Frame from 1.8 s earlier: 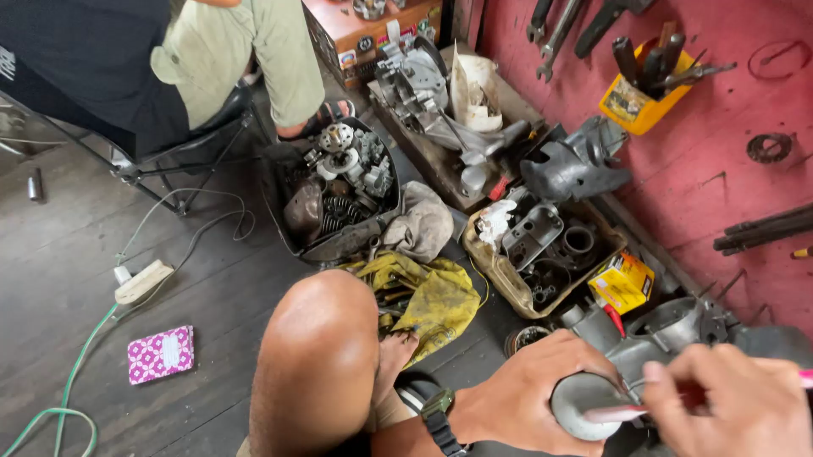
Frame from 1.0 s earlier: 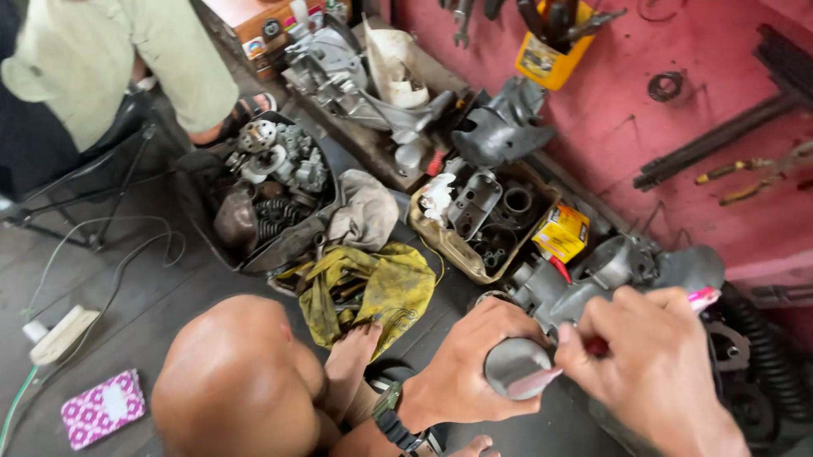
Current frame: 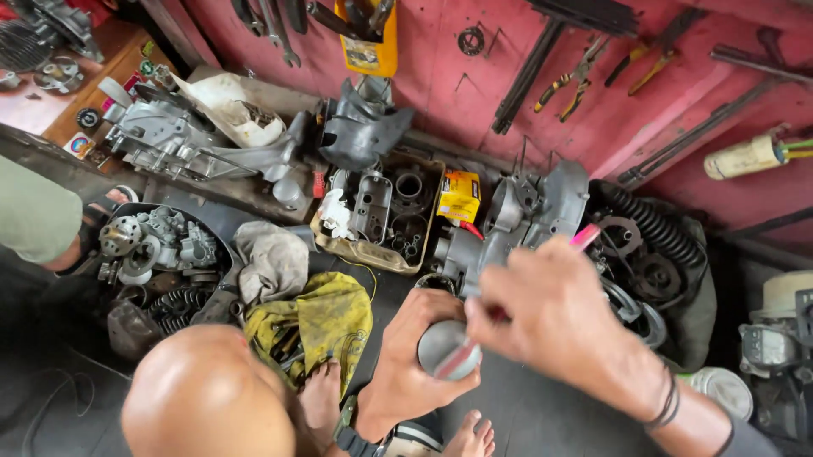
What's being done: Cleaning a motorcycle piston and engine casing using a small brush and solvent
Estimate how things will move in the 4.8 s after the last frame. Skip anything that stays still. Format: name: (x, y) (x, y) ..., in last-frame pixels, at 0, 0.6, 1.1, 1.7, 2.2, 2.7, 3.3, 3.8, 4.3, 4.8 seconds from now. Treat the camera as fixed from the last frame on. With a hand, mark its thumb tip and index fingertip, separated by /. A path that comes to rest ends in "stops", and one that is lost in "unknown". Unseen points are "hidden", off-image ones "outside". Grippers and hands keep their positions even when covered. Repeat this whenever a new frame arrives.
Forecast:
red-pink toothbrush: (508, 310) (532, 273) (516, 275) (497, 302) (500, 295) (518, 289) (504, 317) (516, 313) (525, 304) (534, 295)
right hand: (476, 295)/(501, 304) (499, 258)/(520, 270) (484, 261)/(506, 273) (467, 287)/(484, 299) (472, 282)/(491, 294) (486, 277)/(511, 291) (471, 302)/(495, 311) (490, 295)/(509, 310) (497, 290)/(518, 304) (505, 280)/(527, 296)

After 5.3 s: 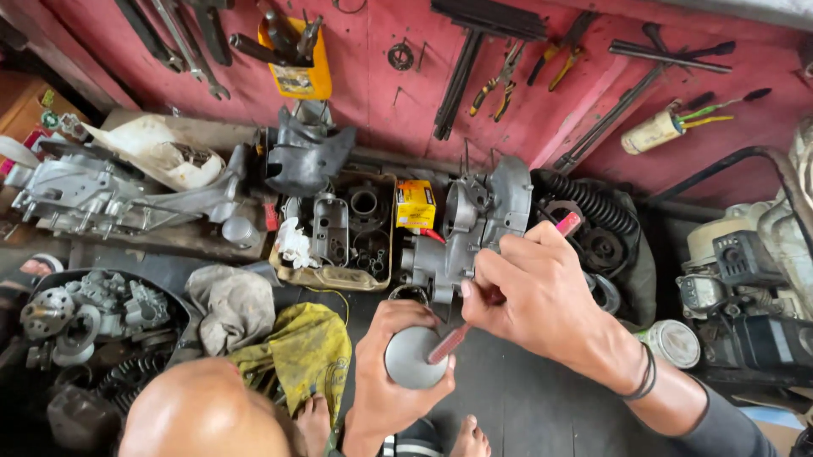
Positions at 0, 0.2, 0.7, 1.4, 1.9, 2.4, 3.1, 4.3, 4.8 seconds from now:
red-pink toothbrush: (498, 292) (491, 308) (481, 324) (499, 298) (505, 286) (514, 281) (483, 329) (507, 286) (514, 275)
left hand: (455, 362)/(432, 324) (454, 367)/(431, 326) (454, 368)/(436, 326) (457, 368)/(438, 328) (458, 367)/(440, 328) (460, 367)/(440, 328) (460, 376)/(444, 332) (461, 374)/(442, 337) (463, 370)/(445, 330)
right hand: (470, 279)/(490, 289) (463, 296)/(483, 308) (453, 313)/(472, 320) (472, 289)/(492, 301) (479, 277)/(499, 287) (485, 275)/(504, 282) (454, 320)/(477, 330) (479, 278)/(499, 286) (487, 270)/(507, 277)

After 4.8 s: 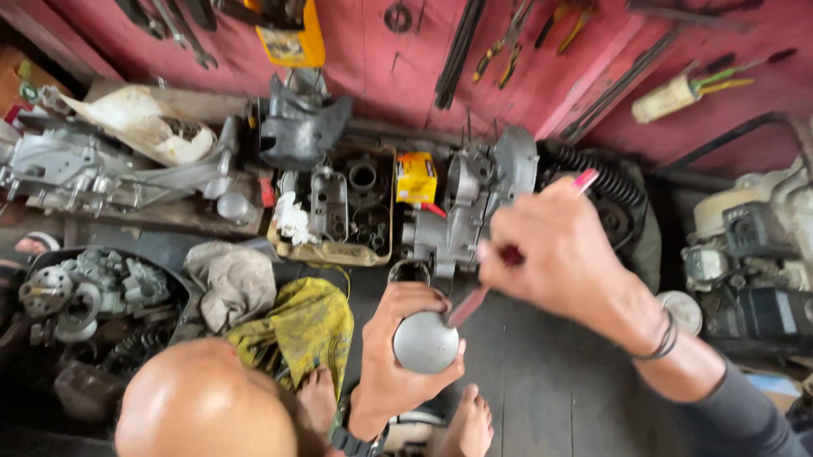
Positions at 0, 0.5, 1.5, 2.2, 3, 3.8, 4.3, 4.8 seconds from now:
red-pink toothbrush: (516, 251) (503, 265) (479, 303) (500, 283) (496, 284) (496, 281) (510, 263) (506, 263)
right hand: (488, 247)/(509, 253) (474, 257)/(496, 267) (450, 298)/(472, 305) (473, 268)/(494, 283) (467, 271)/(489, 282) (469, 271)/(489, 282) (481, 254)/(499, 264) (476, 253)/(497, 265)

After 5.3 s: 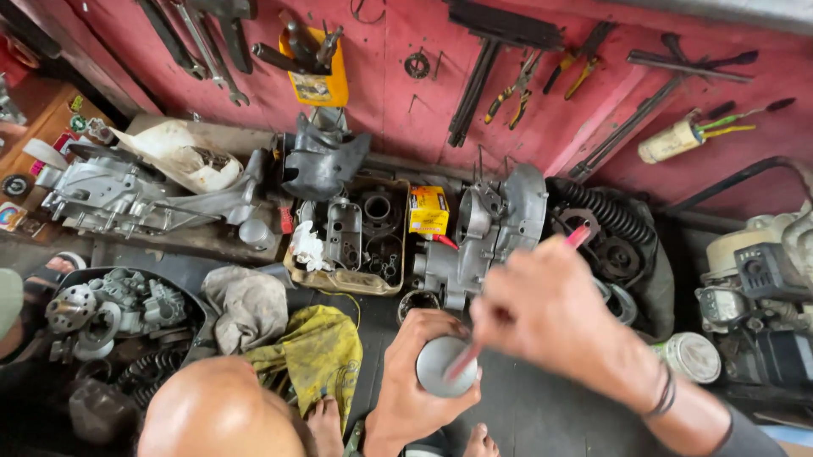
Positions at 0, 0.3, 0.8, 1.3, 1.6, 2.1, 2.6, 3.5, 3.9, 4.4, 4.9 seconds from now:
red-pink toothbrush: (511, 308) (520, 296) (499, 327) (491, 335) (499, 317) (495, 336) (499, 329) (534, 286) (493, 330) (492, 326) (479, 332)
left hand: (477, 378)/(462, 337) (481, 377)/(465, 337) (479, 382)/(465, 339) (476, 390)/(462, 340) (476, 381)/(459, 340) (479, 389)/(465, 338) (479, 386)/(466, 341) (482, 378)/(467, 335) (486, 388)/(470, 339) stops
right hand: (482, 296)/(503, 309) (489, 287)/(512, 299) (473, 312)/(492, 329) (459, 328)/(482, 335) (473, 303)/(492, 317) (464, 327)/(488, 334) (470, 318)/(490, 328) (506, 276)/(524, 289) (459, 319)/(483, 332) (459, 316)/(484, 328) (445, 323)/(471, 336)

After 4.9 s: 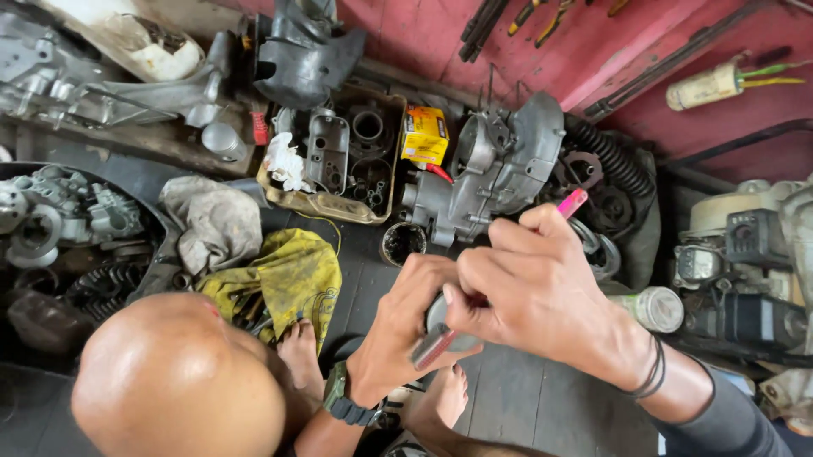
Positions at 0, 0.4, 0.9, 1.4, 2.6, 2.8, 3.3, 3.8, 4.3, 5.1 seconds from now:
grey metal piston: (453, 321) (444, 311) (444, 310) (443, 305) (442, 317) (441, 314) (438, 314) stops
red-pink toothbrush: (489, 288) (533, 232) (539, 230) (536, 236) (503, 292) (523, 263) (537, 242) (532, 240) (540, 249) (542, 242)
left hand: (484, 348)/(468, 293) (471, 327)/(454, 281) (471, 324)/(457, 279) (472, 317)/(458, 272) (473, 337)/(458, 289) (471, 329)/(457, 283) stops
right hand: (447, 275)/(480, 293) (497, 217)/(521, 236) (503, 218)/(528, 233) (499, 225)/(524, 238) (467, 276)/(494, 294) (492, 250)/(516, 264) (503, 230)/(527, 242) (500, 226)/(526, 242) (507, 234)/(534, 250) (510, 228)/(536, 244)

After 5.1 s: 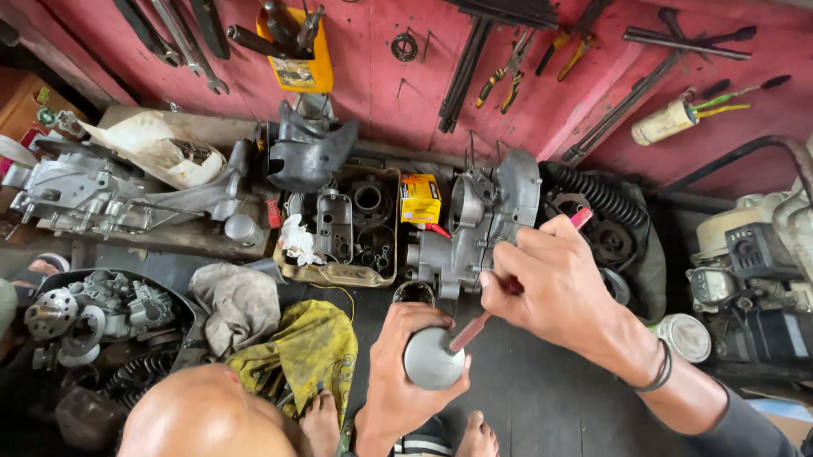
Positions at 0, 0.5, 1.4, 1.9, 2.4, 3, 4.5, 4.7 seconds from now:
red-pink toothbrush: (517, 282) (510, 294) (537, 253) (505, 309) (502, 316) (498, 315) (533, 275) (510, 307)
right hand: (489, 273)/(511, 283) (472, 295)/(499, 295) (539, 248)/(523, 239) (492, 290)/(517, 305) (484, 300)/(489, 298) (479, 299)/(483, 294) (520, 261)/(539, 263) (496, 287)/(495, 281)

